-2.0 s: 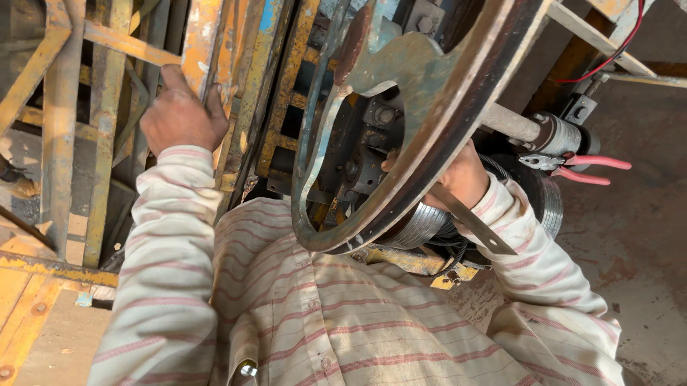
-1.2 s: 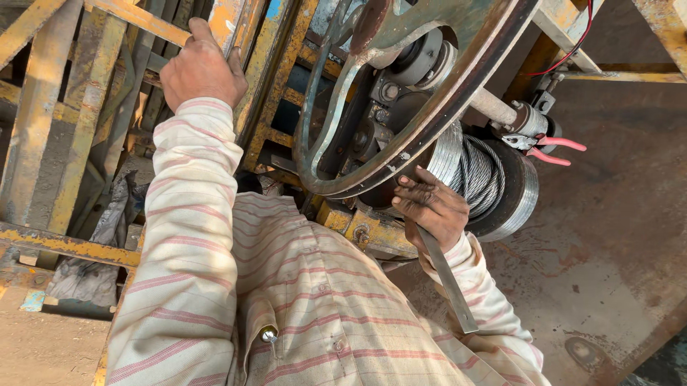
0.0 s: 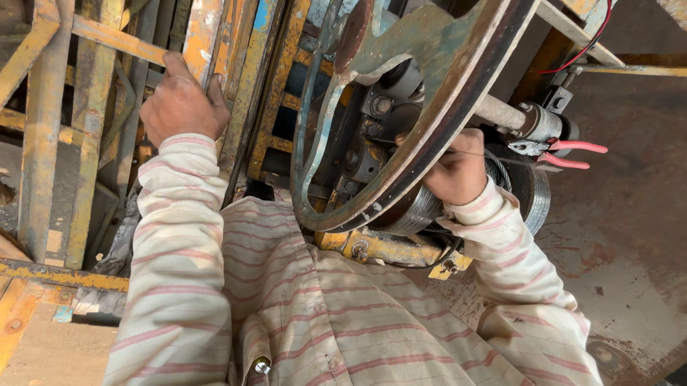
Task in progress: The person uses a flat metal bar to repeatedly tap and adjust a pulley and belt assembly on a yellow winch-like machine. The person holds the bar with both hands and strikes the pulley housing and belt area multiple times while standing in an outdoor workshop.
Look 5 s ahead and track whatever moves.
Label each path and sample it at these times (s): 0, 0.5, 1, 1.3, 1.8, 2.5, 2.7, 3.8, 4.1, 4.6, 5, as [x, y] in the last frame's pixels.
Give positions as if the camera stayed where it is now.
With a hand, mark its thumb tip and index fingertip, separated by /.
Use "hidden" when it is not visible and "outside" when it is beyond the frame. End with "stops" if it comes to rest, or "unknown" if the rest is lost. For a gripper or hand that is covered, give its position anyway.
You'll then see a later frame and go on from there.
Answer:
flat steel ruler-like bar: [462, 153] [518, 182] [438, 227] [438, 319] [386, 381] [392, 366] [412, 351] [342, 265] [334, 263] [313, 248] [306, 221]
left hand: [218, 79]/[172, 59] [209, 84]/[167, 65] [217, 75]/[169, 49] [221, 70]/[174, 43] [218, 145]/[204, 120] [337, 308]/[349, 277] [348, 290]/[359, 254] [335, 287]/[333, 250] [324, 285]/[321, 253] [306, 274]/[303, 237] [298, 240]/[296, 213]
right hand: [407, 150]/[408, 141] [432, 156]/[434, 156] [400, 193]/[404, 198] [401, 260]/[411, 258] [368, 340]/[378, 341] [371, 344]/[383, 344] [395, 341]/[414, 342] [399, 277]/[414, 271] [354, 265]/[380, 224] [317, 254]/[344, 208] [369, 259]/[384, 230]

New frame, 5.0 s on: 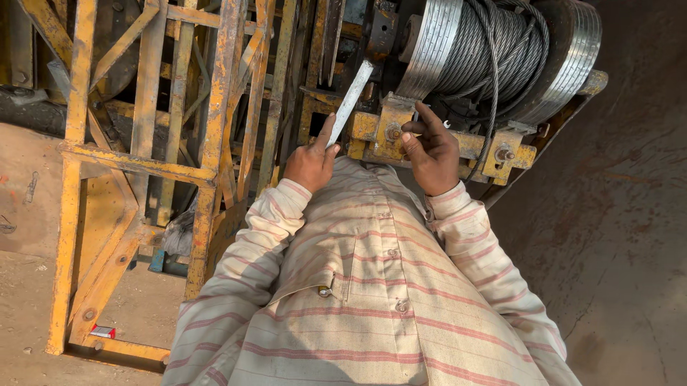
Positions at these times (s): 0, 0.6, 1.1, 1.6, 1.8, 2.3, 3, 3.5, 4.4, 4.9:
flat steel ruler-like bar: [340, 120] [343, 98] [341, 96] [264, 70] [277, 62] [311, 59] [326, 54] [323, 57] [310, 38] [325, 46]
left hand: [337, 145]/[329, 110] [336, 120]/[341, 89] [331, 112]/[339, 84] [262, 78]/[263, 55] [271, 71]/[278, 51] [288, 71]/[292, 62] [300, 68]/[330, 42] [293, 72]/[303, 61] [285, 50]/[290, 40] [299, 55]/[319, 38]
right hand: [405, 136]/[417, 105] [434, 157]/[444, 133] [427, 155]/[431, 133] [400, 135]/[409, 112] [324, 75]/[352, 30] [316, 78]/[323, 68] [420, 104]/[432, 90] [429, 131]/[441, 122] [415, 129]/[427, 120] [404, 134]/[415, 124]

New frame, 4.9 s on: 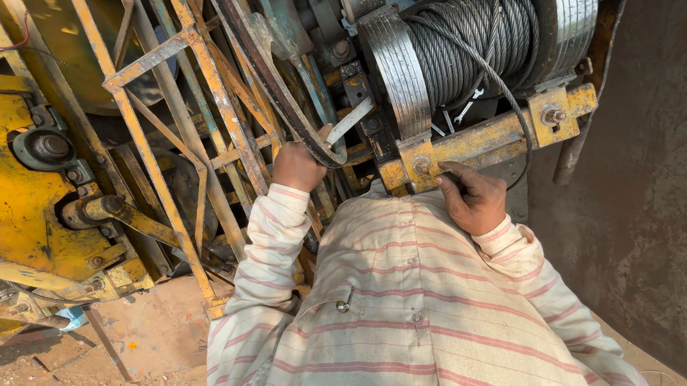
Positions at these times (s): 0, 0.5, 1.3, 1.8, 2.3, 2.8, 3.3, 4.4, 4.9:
flat steel ruler-like bar: [333, 136] [324, 131] [313, 127] [324, 111] [312, 111] [315, 101] [317, 93] [296, 212] [281, 182]
left hand: [319, 157]/[325, 134] [305, 155]/[295, 153] [295, 133]/[287, 133] [314, 115]/[321, 107] [306, 110]/[312, 105] [309, 100]/[314, 97] [310, 90]/[315, 87] [297, 220]/[296, 214] [288, 177]/[284, 168]
right hand: [441, 177]/[446, 163] [432, 181]/[437, 166] [429, 177]/[435, 162] [424, 176]/[426, 163] [423, 176]/[426, 163] [422, 175]/[426, 162] [416, 189]/[421, 175] [436, 193]/[437, 177] [456, 197]/[454, 183]

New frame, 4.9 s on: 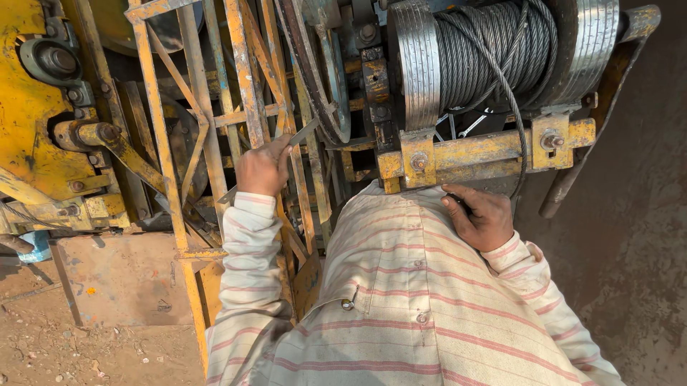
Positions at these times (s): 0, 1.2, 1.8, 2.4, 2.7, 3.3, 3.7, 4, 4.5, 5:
flat steel ruler-like bar: [281, 150] [330, 115] [328, 120] [329, 122] [331, 122] [330, 123] [332, 124] [334, 122] [320, 120] [281, 128]
left hand: [288, 147]/[286, 138] [312, 132]/[304, 129] [316, 139]/[308, 141] [314, 140]/[311, 138] [319, 142]/[308, 147] [318, 141]/[309, 145] [320, 144]/[314, 149] [321, 146]/[313, 146] [326, 130]/[326, 119] [284, 129]/[291, 119]
right hand: [444, 200]/[446, 185] [453, 207]/[460, 196] [448, 207]/[456, 193] [436, 200]/[443, 190] [437, 204]/[444, 192] [435, 205]/[442, 194] [435, 205]/[443, 194] [434, 205]/[442, 194] [431, 208]/[437, 196] [433, 214]/[439, 201]

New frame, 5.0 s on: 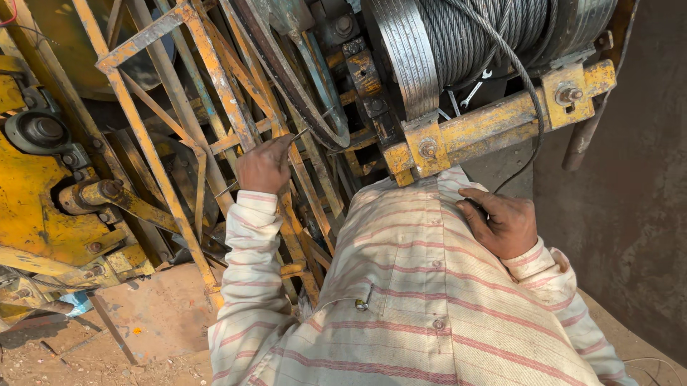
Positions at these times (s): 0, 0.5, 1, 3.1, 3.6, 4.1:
flat steel ruler-like bar: [281, 148] [304, 209] [345, 212] [439, 93] [440, 108] [437, 131]
left hand: [285, 148]/[290, 137] [304, 213]/[311, 215] [331, 217]/[327, 208] unknown
right hand: [460, 205]/[464, 191] [451, 192]/[450, 174] [453, 195]/[433, 172] [414, 121]/[401, 122] [406, 103]/[393, 112] [412, 121]/[402, 126]

